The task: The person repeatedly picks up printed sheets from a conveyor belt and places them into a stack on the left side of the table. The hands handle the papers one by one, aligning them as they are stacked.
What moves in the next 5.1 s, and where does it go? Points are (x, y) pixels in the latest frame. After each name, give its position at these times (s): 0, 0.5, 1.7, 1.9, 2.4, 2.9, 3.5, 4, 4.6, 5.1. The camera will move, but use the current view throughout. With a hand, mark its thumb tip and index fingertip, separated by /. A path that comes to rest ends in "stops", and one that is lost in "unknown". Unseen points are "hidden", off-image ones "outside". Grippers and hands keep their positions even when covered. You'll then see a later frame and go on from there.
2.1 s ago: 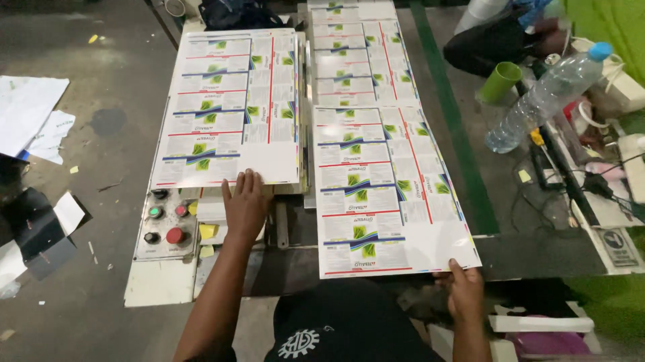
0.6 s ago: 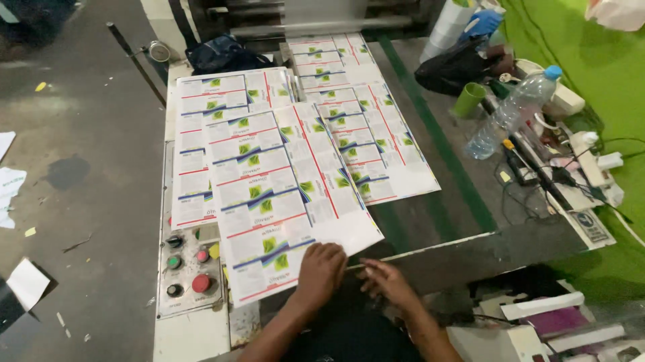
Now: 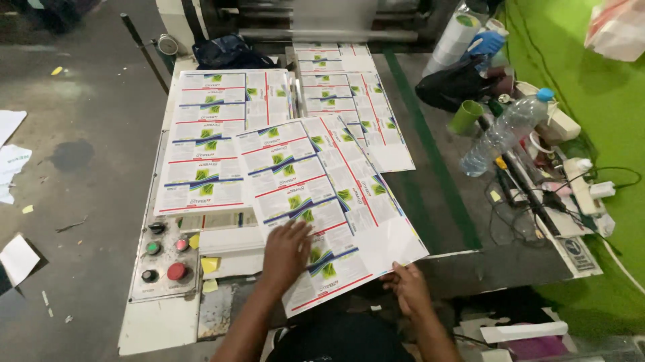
printed label sheet: (328, 209) (421, 194) (406, 59) (406, 59) (406, 59) (406, 59) (406, 59) (406, 59) (406, 59) hidden
printed label sheet: (227, 139) (268, 131) (369, 185) (358, 192) (387, 192) (403, 194) (395, 172) (386, 55) stops
printed label sheet: hidden hidden (290, 117) (290, 117) (290, 117) (304, 133) (340, 138) (402, 175) (430, 182) (434, 182)
printed label sheet: hidden hidden hidden hidden hidden hidden (265, 79) (265, 79) (265, 128) (270, 140)
left hand: (309, 242)/(309, 228) (293, 212)/(285, 191) (383, 262)/(377, 254) (392, 263)/(386, 247) (295, 202)/(275, 181) (287, 201)/(285, 196) (309, 211)/(308, 206) (390, 260)/(386, 253) (305, 201)/(289, 183) (284, 203)/(284, 194)
right hand: (394, 264)/(391, 262) (450, 268)/(447, 264) (388, 257)/(380, 249) (397, 253)/(390, 252) (446, 259)/(442, 257) (456, 274)/(453, 272) (440, 242)/(436, 238) (402, 263)/(393, 257) (443, 259)/(437, 257) (453, 272)/(449, 268)

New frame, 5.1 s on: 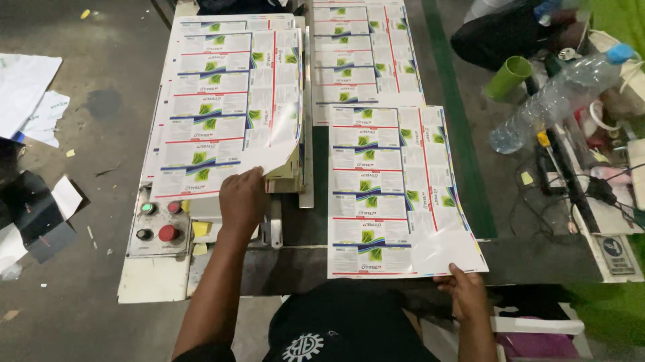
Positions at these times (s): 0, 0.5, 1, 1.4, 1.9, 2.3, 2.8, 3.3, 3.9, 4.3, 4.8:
printed label sheet: (398, 189) (382, 180) (364, 68) (364, 68) (364, 68) (364, 68) (364, 68) (364, 68) (364, 68) (364, 68) hidden
printed label sheet: (230, 113) (243, 124) (239, 135) (293, 183) (347, 189) (385, 185) (388, 188) (382, 152) (366, 38) stops
printed label sheet: hidden hidden (217, 91) (217, 91) (217, 91) (225, 107) (241, 124) (244, 136) (317, 183) (370, 186) (401, 188)
printed label sheet: hidden hidden hidden hidden hidden hidden hidden (229, 87) (229, 87) (229, 87) (227, 102)
left hand: (260, 180)/(261, 170) (277, 191)/(277, 184) (284, 200)/(283, 191) (368, 248)/(359, 237) (285, 180)/(278, 164) (268, 189)/(258, 167) (268, 187)/(268, 178) (280, 198)/(278, 190) (374, 256)/(369, 236) (288, 184)/(279, 169) (256, 178)/(255, 170)
right hand: (452, 265)/(450, 260) (440, 257)/(437, 254) (427, 230)/(425, 222) (381, 241)/(373, 237) (427, 243)/(421, 241) (452, 261)/(450, 255) (450, 264)/(448, 259) (434, 221)/(433, 217) (379, 239)/(373, 230) (423, 247)/(423, 238) (447, 263)/(449, 253)

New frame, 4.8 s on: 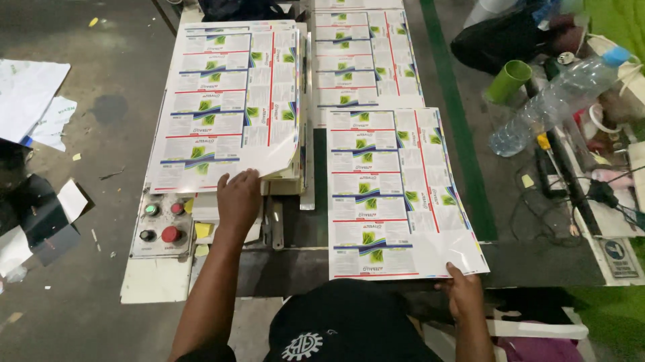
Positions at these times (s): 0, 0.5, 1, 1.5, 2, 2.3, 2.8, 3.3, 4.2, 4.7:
printed label sheet: (398, 191) (380, 182) (362, 65) stops
printed label sheet: (228, 109) (242, 133) (248, 150) (310, 184) (374, 189) (395, 188) (380, 183) (361, 76) stops
printed label sheet: hidden hidden (226, 44) (226, 44) (225, 103) (226, 110) (241, 133) (246, 148) (352, 188) (395, 195)
printed label sheet: hidden hidden hidden hidden hidden hidden hidden (227, 42) (227, 42) (227, 112)
left hand: (257, 183)/(256, 175) (276, 199)/(275, 194) (298, 218)/(295, 208) (365, 248)/(358, 231) (274, 191)/(250, 163) (256, 187)/(253, 175) (268, 195)/(267, 192) (284, 207)/(282, 201) (292, 193)/(288, 181) (260, 187)/(256, 174)
right hand: (448, 266)/(450, 255) (434, 252)/(437, 242) (422, 239)/(421, 229) (383, 241)/(378, 237) (441, 250)/(440, 243) (454, 261)/(452, 257) (439, 261)/(437, 255) (426, 230)/(425, 223) (420, 248)/(416, 244) (446, 265)/(446, 259)

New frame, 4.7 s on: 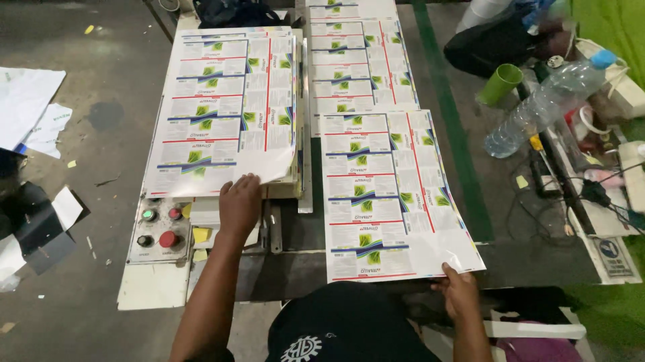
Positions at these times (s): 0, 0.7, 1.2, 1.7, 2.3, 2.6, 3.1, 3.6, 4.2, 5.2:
printed label sheet: (393, 194) (378, 176) (360, 59) (360, 59) (360, 59) (360, 59) (360, 59) (360, 59) (360, 59) hidden
printed label sheet: (226, 115) (238, 135) (246, 150) (310, 184) (383, 186) (388, 192) (380, 177) (325, 33) stops
printed label sheet: hidden hidden (227, 49) (227, 49) (222, 112) (224, 119) (242, 134) (296, 167) (325, 187) (371, 170)
printed label sheet: hidden hidden hidden hidden hidden hidden hidden (233, 73) (233, 73) (201, 106)
left hand: (258, 190)/(254, 176) (268, 197)/(266, 195) (283, 212)/(281, 205) (360, 252)/(354, 234) (270, 197)/(246, 171) (250, 184)/(248, 178) (268, 196)/(266, 193) (331, 233)/(330, 221) (357, 254)/(354, 239) (257, 185)/(241, 166)
right hand: (444, 264)/(444, 258) (426, 244)/(426, 238) (412, 235)/(411, 226) (384, 243)/(382, 235) (442, 254)/(442, 245) (445, 262)/(445, 254) (429, 240)/(429, 233) (417, 240)/(412, 232) (395, 238)/(390, 232) (443, 243)/(443, 236)

